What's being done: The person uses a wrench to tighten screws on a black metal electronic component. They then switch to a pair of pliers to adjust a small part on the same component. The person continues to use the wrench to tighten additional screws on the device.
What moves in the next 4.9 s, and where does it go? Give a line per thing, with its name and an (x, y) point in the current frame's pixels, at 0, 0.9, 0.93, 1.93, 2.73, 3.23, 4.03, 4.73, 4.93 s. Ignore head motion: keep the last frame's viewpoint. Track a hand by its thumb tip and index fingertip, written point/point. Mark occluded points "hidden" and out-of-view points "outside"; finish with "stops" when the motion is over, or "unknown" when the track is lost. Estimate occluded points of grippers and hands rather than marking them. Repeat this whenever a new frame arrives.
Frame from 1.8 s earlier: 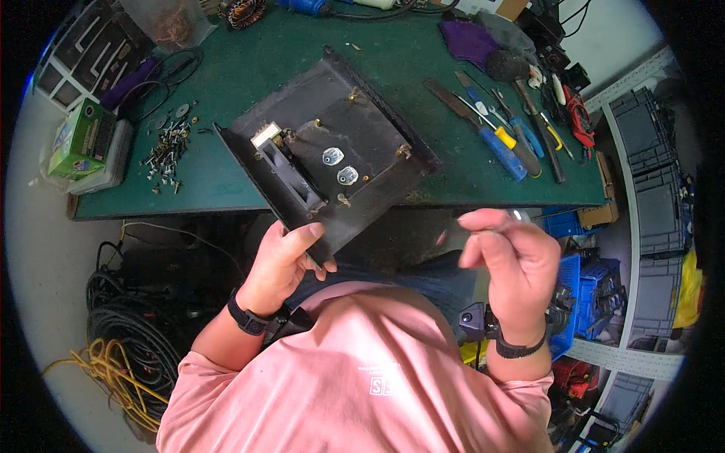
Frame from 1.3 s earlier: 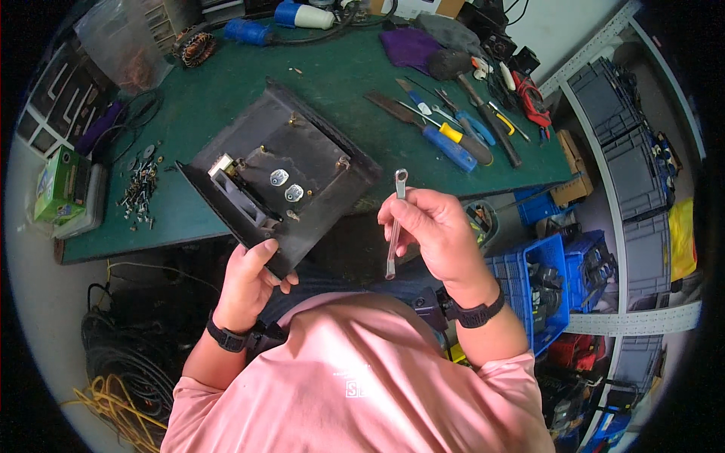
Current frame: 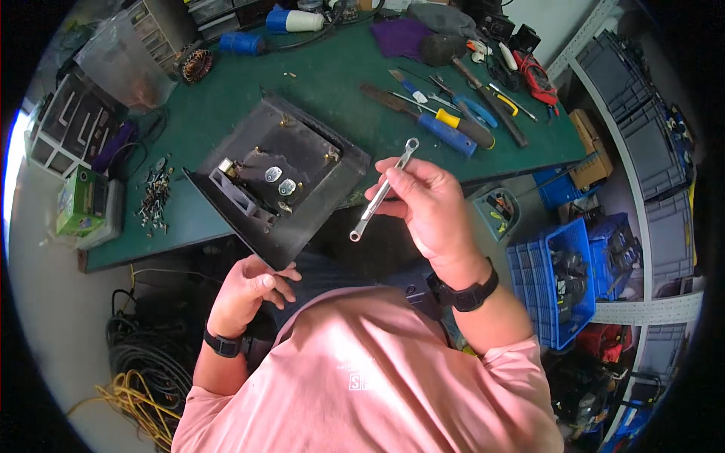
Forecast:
silver ring wrench: (384, 190) (346, 223) (340, 227) (287, 262) (308, 257) (327, 241) (329, 217) (285, 262) (285, 262)
left hand: (270, 278)/(288, 265) (266, 234)/(290, 232) (268, 232)/(291, 229) (257, 245)/(294, 246) (280, 247)/(300, 244) (282, 250)/(300, 244) (279, 250)/(300, 237) (284, 252)/(295, 245) (283, 255)/(296, 246)
right hand: (392, 172)/(378, 168) (336, 211)/(326, 218) (328, 216)/(320, 225) (289, 233)/(279, 248) (301, 230)/(298, 256) (305, 220)/(317, 249) (304, 215)/(331, 232) (287, 230)/(276, 252) (288, 230)/(276, 251)

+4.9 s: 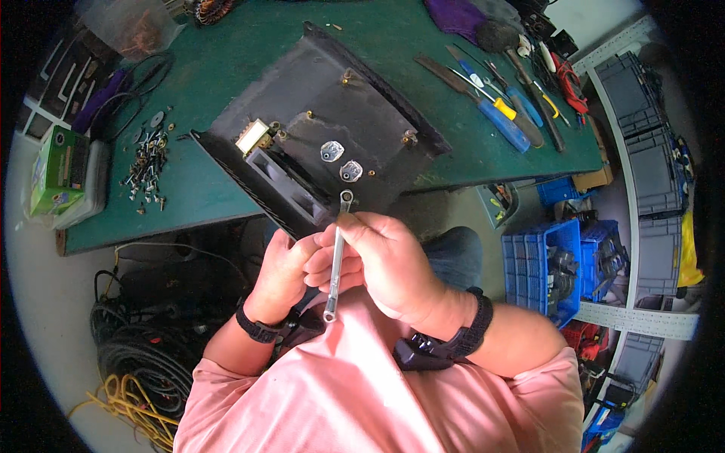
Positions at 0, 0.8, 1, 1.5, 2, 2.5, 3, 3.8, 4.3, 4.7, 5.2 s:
silver ring wrench: (338, 256) (403, 225) (408, 237) (397, 232) (399, 232) (417, 213) (403, 197) (380, 161) (388, 162) (383, 151) (313, 163)
left hand: (323, 242)/(335, 231) (324, 238)/(343, 223) (321, 234)/(340, 216) (319, 234)/(339, 219) (322, 241)/(337, 217) (322, 236)/(339, 215) (318, 235)/(337, 215) (324, 238)/(341, 218) (322, 243)/(340, 223) stops
right hand: (345, 216)/(324, 241) (398, 207)/(389, 236) (386, 215)/(393, 241) (367, 209)/(378, 239) (367, 209)/(384, 231) (394, 205)/(401, 216) (372, 200)/(400, 198) (372, 184)/(404, 148) (422, 138)/(406, 128) (417, 132)/(411, 123) (290, 141)/(299, 136)

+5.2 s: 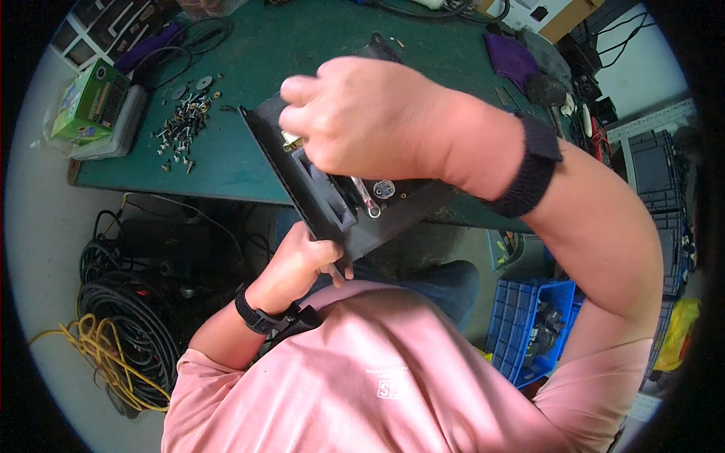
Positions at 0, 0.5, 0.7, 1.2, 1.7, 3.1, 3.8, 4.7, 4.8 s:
silver ring wrench: (352, 172) (353, 162) (376, 158) (397, 160) (487, 191) (374, 259) (358, 260) (415, 184) (407, 174)
right hand: (336, 145)/(345, 143) (350, 132)/(357, 126) (385, 127)/(385, 118) (425, 130)/(401, 106) (475, 236)/(460, 243) (376, 275)/(358, 291) (353, 267)/(337, 291) (441, 181)/(455, 176) (438, 162)/(445, 159)

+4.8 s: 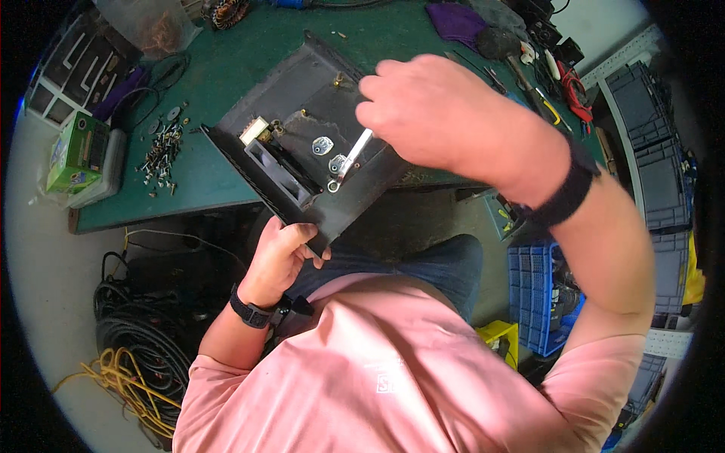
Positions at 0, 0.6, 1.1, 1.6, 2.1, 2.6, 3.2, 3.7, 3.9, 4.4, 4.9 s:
silver ring wrench: (359, 146) (304, 161) (308, 127) (397, 200) (350, 242) (335, 239) (378, 220) (367, 159) (350, 147) (299, 147) (422, 109)
right hand: (386, 128)/(392, 123) (285, 142)/(289, 137) (322, 97)/(331, 93) (404, 228)/(396, 250) (349, 267)/(347, 285) (328, 263)/(323, 281) (382, 232)/(395, 253) (399, 152)/(401, 146) (367, 135)/(371, 133) (289, 138)/(293, 133) (454, 117)/(457, 115)

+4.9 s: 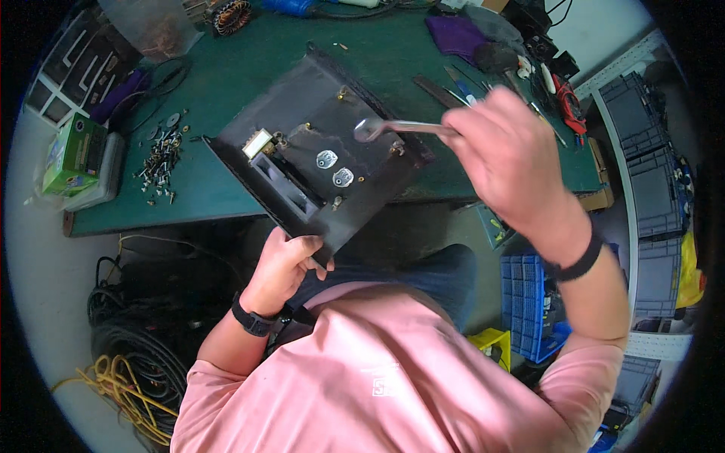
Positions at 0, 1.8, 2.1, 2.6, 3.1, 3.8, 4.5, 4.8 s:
silver ring wrench: (426, 128) (438, 135) (430, 125) (423, 118) (400, 116) (397, 106) (421, 120) (401, 110)
right hand: (457, 137)/(460, 135) (447, 137)/(459, 153) (441, 121)/(457, 132) (433, 117)/(448, 121) (404, 104)/(404, 90) (395, 87)/(397, 81) (433, 109)/(445, 109) (405, 91)/(405, 78)

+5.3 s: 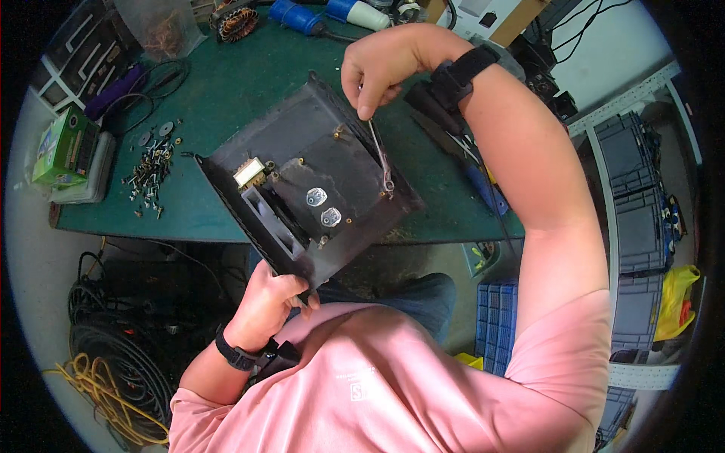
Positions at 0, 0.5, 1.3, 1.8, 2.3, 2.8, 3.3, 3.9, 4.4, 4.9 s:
silver ring wrench: (377, 143) (405, 149) (426, 164) (402, 147) (369, 143) (374, 138) (408, 140) (432, 177) (426, 165) (390, 138)
right hand: (364, 120)/(370, 110) (413, 121)/(424, 126) (442, 142)/(452, 154) (398, 123)/(408, 121) (341, 122)/(352, 109) (350, 101)/(364, 101) (427, 104)/(428, 114) (468, 160)/(468, 169) (449, 143)/(455, 150) (378, 109)/(385, 108)

